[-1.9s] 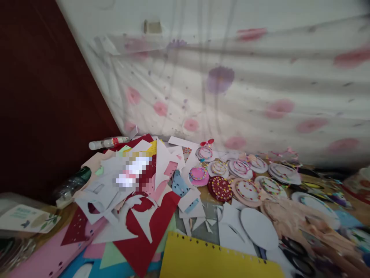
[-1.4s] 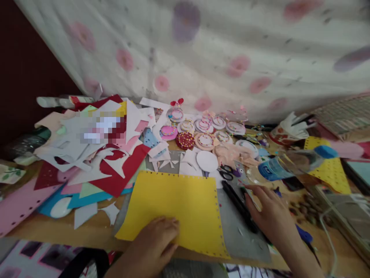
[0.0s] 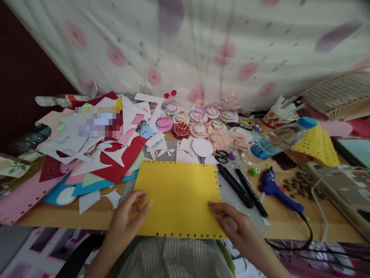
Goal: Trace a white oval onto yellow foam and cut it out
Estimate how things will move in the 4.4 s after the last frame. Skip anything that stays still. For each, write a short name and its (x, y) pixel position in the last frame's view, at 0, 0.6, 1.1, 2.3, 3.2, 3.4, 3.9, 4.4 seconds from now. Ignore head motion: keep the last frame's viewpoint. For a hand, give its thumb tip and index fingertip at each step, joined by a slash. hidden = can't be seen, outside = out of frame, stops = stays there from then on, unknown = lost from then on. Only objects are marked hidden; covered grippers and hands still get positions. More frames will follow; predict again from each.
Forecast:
yellow foam sheet with punched edges: (178, 198) (180, 207) (181, 221) (174, 199) (165, 201) (164, 202) (163, 202) (160, 202)
white oval template: (202, 147) (198, 146) (206, 191) (174, 199) stops
left hand: (150, 203)/(148, 196) (139, 241)/(152, 221) (139, 255)/(149, 233) (176, 213)/(174, 177) (133, 181)/(124, 173) (132, 180)/(122, 170) (136, 181)/(126, 178) (133, 171)/(126, 166)
right hand: (219, 215)/(212, 210) (201, 157)/(198, 144) (200, 209)/(199, 169) (209, 209)/(210, 185) (214, 206)/(208, 192) (212, 208)/(206, 194) (212, 207)/(204, 196) (207, 205)/(201, 192)

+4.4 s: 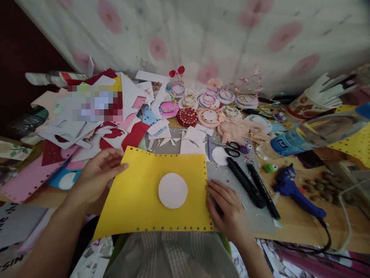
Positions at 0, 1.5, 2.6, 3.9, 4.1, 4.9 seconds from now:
yellow foam sheet with punched edges: (160, 192) (153, 177) stops
white oval template: (173, 191) (185, 189) (182, 188) (179, 188) (180, 183) (177, 192)
black marker with green end: (264, 191) (264, 191) (264, 191) (272, 180) (284, 189) (213, 218)
black marker cap: (275, 212) (275, 212) (275, 212) (273, 202) (255, 210) (181, 222)
left hand: (130, 161)/(122, 155) (177, 200)/(192, 192) (172, 203)/(188, 196) (214, 217)/(199, 189) (209, 206)/(198, 190) (192, 240)/(175, 225)
right hand: (211, 200)/(205, 187) (204, 197)/(200, 179) (204, 197)/(199, 180) (269, 176)/(271, 178) (283, 193)/(277, 190) (194, 211)/(198, 218)

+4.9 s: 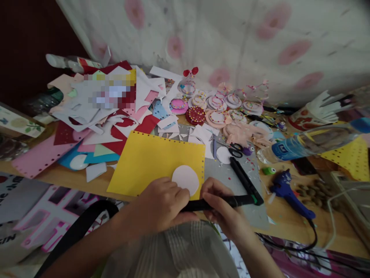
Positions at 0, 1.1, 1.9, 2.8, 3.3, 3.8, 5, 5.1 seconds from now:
black marker with green end: (220, 202) (309, 178) (209, 183) (215, 196) (215, 193) (245, 203) (248, 202) (249, 201)
black marker cap: (188, 206) (112, 171) (178, 197) (188, 209) (191, 207) (226, 218) (246, 226) (247, 225)
left hand: (201, 219)/(183, 207) (121, 173)/(117, 170) (186, 201)/(182, 196) (196, 212)/(185, 211) (208, 213)/(191, 214) (188, 195)/(193, 171) (185, 186)/(196, 177) (186, 186)/(195, 177)
right hand: (204, 194)/(206, 202) (313, 167)/(307, 178) (205, 185)/(213, 170) (205, 204)/(212, 200) (213, 199)/(218, 194) (232, 195)/(247, 198) (235, 190)/(245, 195) (236, 190)/(246, 195)

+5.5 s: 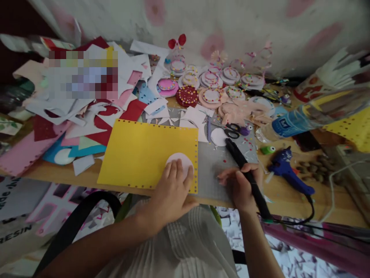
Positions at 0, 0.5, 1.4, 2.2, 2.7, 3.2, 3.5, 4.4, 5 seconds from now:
black marker with green end: (250, 179) (207, 145) (157, 149) (157, 153) (156, 154) (154, 147) (159, 138) (209, 146) (218, 219)
black marker cap: (264, 211) (233, 128) (157, 127) (153, 134) (150, 138) (149, 129) (156, 119) (229, 139) (237, 251)
left hand: (195, 202)/(190, 167) (195, 185)/(192, 170) (193, 185)/(192, 169) (195, 184)/(190, 169) (195, 184)/(190, 169) (195, 184)/(191, 169) (195, 184)/(191, 168) (196, 191)/(189, 167) (171, 178)/(186, 169)
right hand: (236, 171)/(243, 170) (177, 153)/(189, 157) (144, 173)/(152, 170) unknown

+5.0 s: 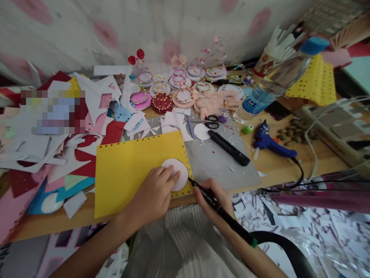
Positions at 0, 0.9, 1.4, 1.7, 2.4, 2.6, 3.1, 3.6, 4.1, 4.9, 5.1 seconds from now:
white oval template: (175, 175) (175, 176) (176, 176) (176, 175) (175, 177) (173, 184) (152, 160) (140, 120) stops
black marker with green end: (221, 212) (187, 235) (205, 220) (218, 206) (243, 174) (245, 176) (242, 177) (235, 179) (189, 174) (178, 193) (173, 200)
black marker cap: (246, 236) (205, 267) (232, 240) (246, 217) (276, 182) (280, 186) (278, 188) (253, 199) (185, 200) (154, 212) (144, 223)
left hand: (168, 188)/(180, 174) (164, 178)/(176, 180) unknown
right hand: (197, 190)/(199, 193) (176, 211)/(169, 207) (190, 209)/(182, 203) (197, 203)/(190, 196) (222, 166)/(220, 165) (223, 166)/(220, 164) (219, 166)/(220, 163) (219, 163)/(214, 156) (186, 157)/(193, 161) (176, 172)/(177, 193) (171, 180)/(174, 202)

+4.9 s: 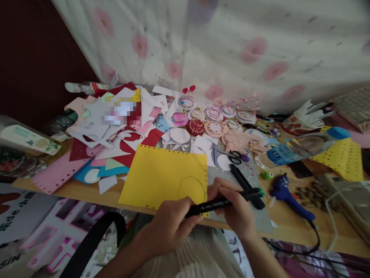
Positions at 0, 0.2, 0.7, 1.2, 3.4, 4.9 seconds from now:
yellow foam sheet with punched edges: (167, 179) (167, 179) (167, 179) (166, 180) (180, 156) (169, 144)
black marker with green end: (223, 202) (221, 207) (264, 180) hidden (253, 168) (253, 168)
black marker cap: (191, 211) (194, 216) (262, 200) hidden (263, 180) (263, 180)
small black-handled scissors: (232, 157) (232, 157) (232, 157) (231, 153) (227, 154) (216, 160)
left hand: (198, 218)/(193, 220) (198, 222)/(190, 221) (183, 177)/(184, 172) (135, 184)/(124, 178) unknown
right hand: (218, 187)/(213, 203) (215, 191)/(212, 209) (255, 163)/(257, 172) (236, 158)/(233, 154) (213, 158)/(212, 154) (202, 164)/(208, 167)

